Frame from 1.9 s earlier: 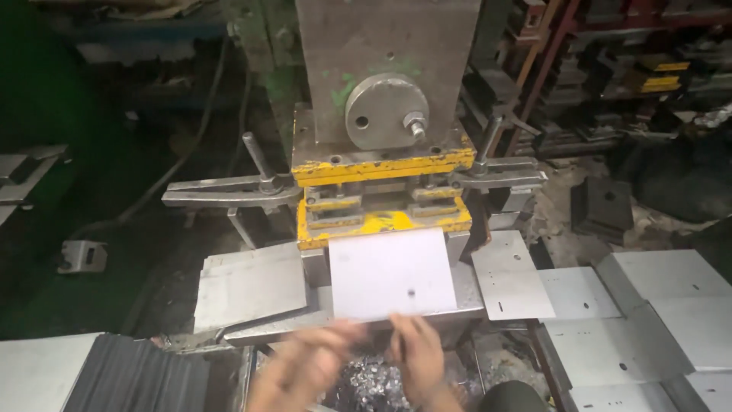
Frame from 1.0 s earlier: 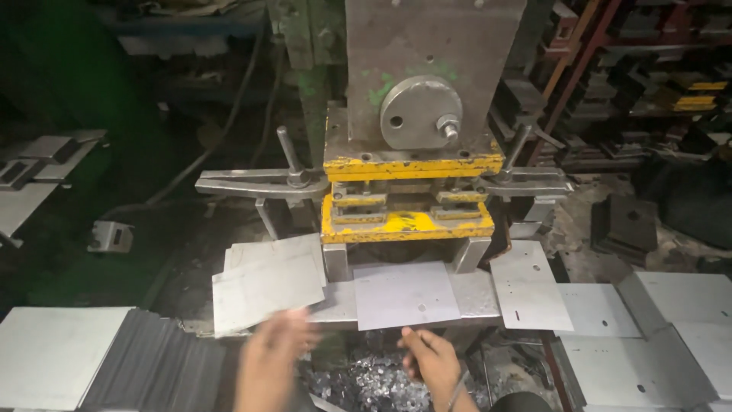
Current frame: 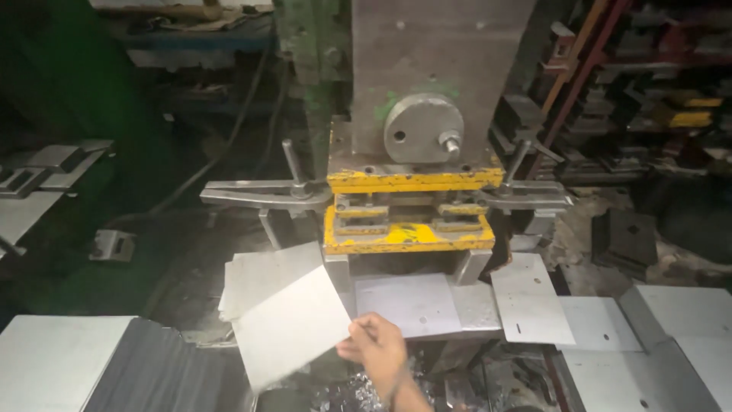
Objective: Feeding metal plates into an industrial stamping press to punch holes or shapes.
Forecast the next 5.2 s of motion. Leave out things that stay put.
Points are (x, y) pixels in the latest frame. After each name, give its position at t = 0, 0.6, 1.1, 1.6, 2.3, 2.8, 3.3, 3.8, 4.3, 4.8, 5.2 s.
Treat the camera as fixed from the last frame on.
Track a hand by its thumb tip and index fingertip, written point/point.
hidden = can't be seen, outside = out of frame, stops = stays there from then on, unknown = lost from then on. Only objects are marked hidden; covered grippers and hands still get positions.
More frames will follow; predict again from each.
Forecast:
thin metal plate: (292, 327) (419, 242) (409, 224) (408, 220) (403, 219) (405, 221) (406, 218) (394, 225) (403, 304) stops
left hand: (568, 253)/(572, 266) (509, 356)/(511, 359) unknown
right hand: (353, 326)/(349, 326) (488, 275)/(485, 274) (440, 242)/(438, 245) (446, 226)/(443, 230) (411, 213)/(406, 217) (415, 216)/(410, 222) (416, 215)/(408, 222) (417, 230)/(419, 237) (425, 338)/(420, 351) (430, 360)/(423, 376) (426, 368)/(419, 382)

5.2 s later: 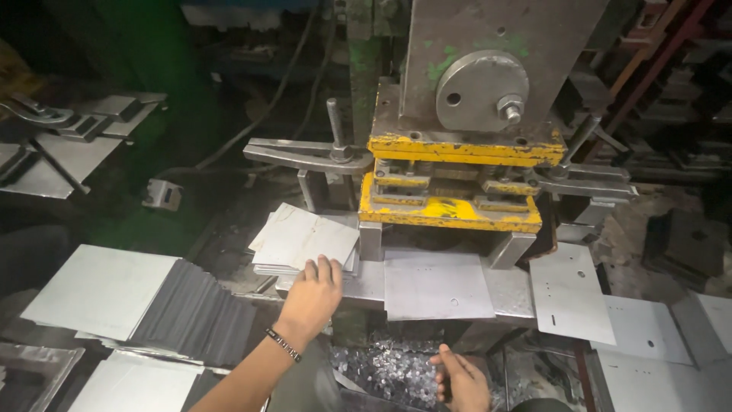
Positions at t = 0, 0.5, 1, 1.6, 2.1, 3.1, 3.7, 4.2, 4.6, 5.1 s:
thin metal plate: (303, 240) (282, 227) (298, 245) (334, 242) (451, 210) (443, 200) stops
left hand: (328, 285)/(327, 261) (223, 214)/(225, 212) (257, 278)/(264, 282) (268, 271)/(286, 273) (363, 219)/(384, 223) (350, 291)/(317, 242) stops
right hand: (445, 350)/(437, 363) (435, 352)/(426, 364) (443, 361)/(435, 373) (425, 346)/(413, 349) (445, 218)/(432, 225) (445, 196)/(443, 199) stops

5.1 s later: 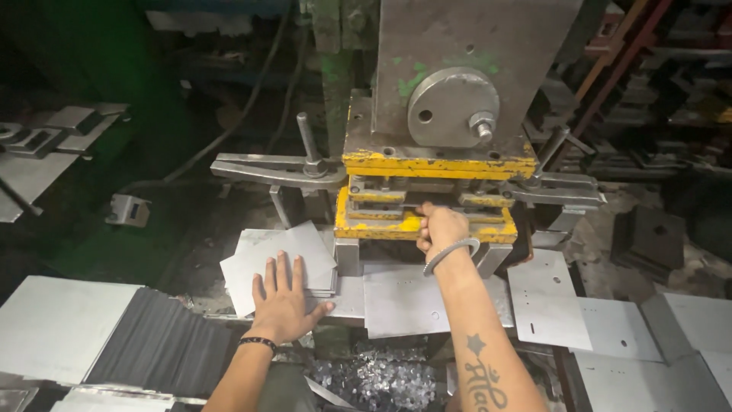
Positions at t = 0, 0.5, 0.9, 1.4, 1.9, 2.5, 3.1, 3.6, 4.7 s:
thin metal plate: (420, 209) (423, 208) (424, 200) (417, 297) (416, 304) stops
thin metal plate: (274, 263) (274, 263) (274, 263) (275, 262) (328, 306) (426, 222) (423, 211) (424, 211) (426, 240)
left hand: (331, 306)/(294, 256) (331, 304)/(294, 254) (330, 304)/(293, 254) (294, 295)/(290, 263) (303, 250)/(293, 270) (335, 296)/(299, 250) (343, 305)/(300, 251) stops
right hand: (426, 204)/(421, 209) (427, 203)/(421, 212) (428, 198)/(429, 204) (427, 331)/(424, 340) (359, 349)/(353, 331) (437, 232)/(433, 238) (418, 205)/(415, 208) (429, 207)/(423, 209) (432, 276)/(432, 282)

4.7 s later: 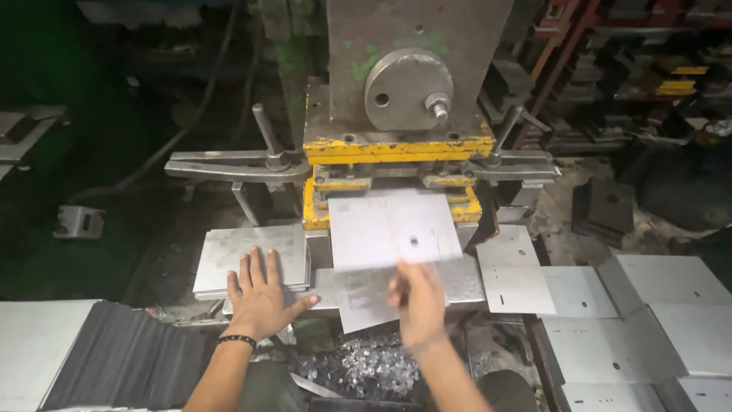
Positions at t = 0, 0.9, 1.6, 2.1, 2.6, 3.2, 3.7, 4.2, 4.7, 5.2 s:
thin metal plate: (392, 229) (387, 283) (387, 283) (387, 283) (387, 283) (387, 283) hidden hidden hidden hidden
thin metal plate: (252, 256) (306, 313) (386, 206) (386, 192) (389, 194) (389, 194) (393, 264) (383, 282) stops
thin metal plate: hidden (251, 253) (251, 253) (251, 253) (251, 253) (251, 253) (251, 253) (256, 268) (303, 250) (394, 211)
left hand: (316, 302)/(268, 251) (299, 248)/(278, 267) (309, 295)/(265, 250) (310, 294)/(264, 251) (310, 294)/(264, 249) (311, 295)/(268, 250) (311, 291)/(268, 247) (305, 298)/(289, 263) (222, 245)/(236, 240) (339, 225)/(353, 220)
right hand: (401, 263)/(402, 270) (339, 340)/(326, 323) (400, 218)/(398, 223) (381, 190)/(380, 198) (388, 189)/(384, 202) (392, 182)/(389, 189) (400, 295)/(392, 297) (394, 318)/(387, 342) (376, 320)/(364, 327) (401, 232)/(391, 240)

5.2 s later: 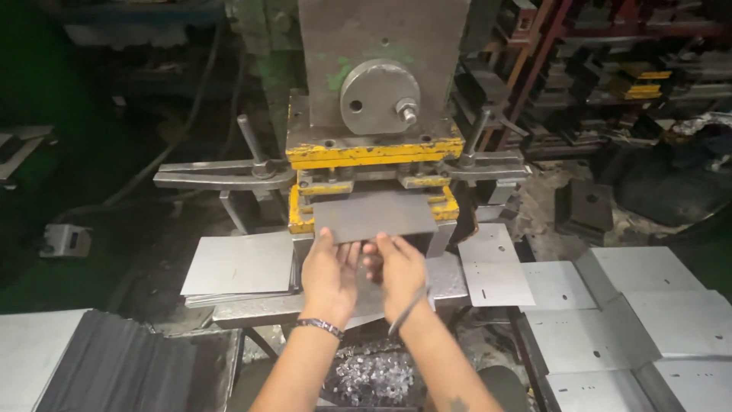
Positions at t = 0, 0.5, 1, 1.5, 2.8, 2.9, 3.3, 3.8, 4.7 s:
thin metal plate: (374, 215) (363, 199) (362, 197) (354, 198) (324, 296) stops
thin metal plate: (239, 264) (239, 264) (239, 264) (239, 264) (235, 257) (217, 234) (379, 250) (372, 206) (368, 199)
left hand: (322, 231)/(336, 226) (256, 227)/(268, 224) (307, 274)/(269, 244) (305, 275)/(269, 245) (207, 251)/(208, 249) (188, 225)/(193, 226) (309, 255)/(325, 252) (275, 243)/(287, 239) (312, 294)/(267, 256)
right hand: (382, 236)/(373, 243) (369, 190)/(367, 197) (375, 189)/(368, 200) (376, 192)/(368, 201) (385, 334)/(386, 363) (381, 345)/(380, 371) (372, 295)/(362, 289) (367, 202)/(366, 204) (372, 193)/(368, 203)

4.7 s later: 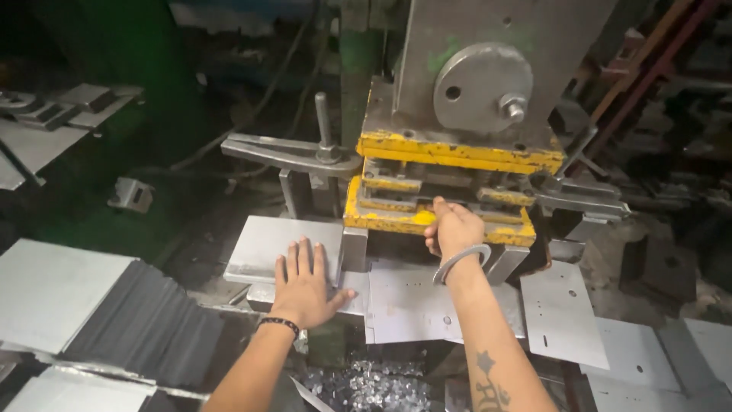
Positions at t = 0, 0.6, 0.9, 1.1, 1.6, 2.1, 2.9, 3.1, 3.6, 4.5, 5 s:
thin metal plate: (432, 206) (433, 202) (438, 198) (430, 218) (429, 299) (429, 309) stops
thin metal plate: (284, 247) (284, 247) (284, 247) (284, 247) (281, 258) (280, 238) (273, 255) (273, 253) (273, 238) (439, 204) (434, 207)
left hand: (352, 295)/(313, 244) (353, 291)/(314, 241) (354, 294)/(316, 244) (349, 295)/(315, 248) (308, 292)/(312, 262) (230, 232)/(235, 239) (193, 288)/(209, 296) (213, 283)/(218, 289) (211, 287)/(217, 282) (337, 245)/(328, 240) (354, 298)/(319, 252)
right hand: (438, 200)/(431, 210) (440, 198)/(434, 204) (442, 192)/(442, 196) (433, 240)/(426, 245) (441, 323)/(434, 328) (429, 343)/(419, 364) (447, 364)/(437, 380) (435, 366)/(426, 380) (439, 365)/(425, 376) (435, 199)/(429, 202) (438, 202)/(430, 207)

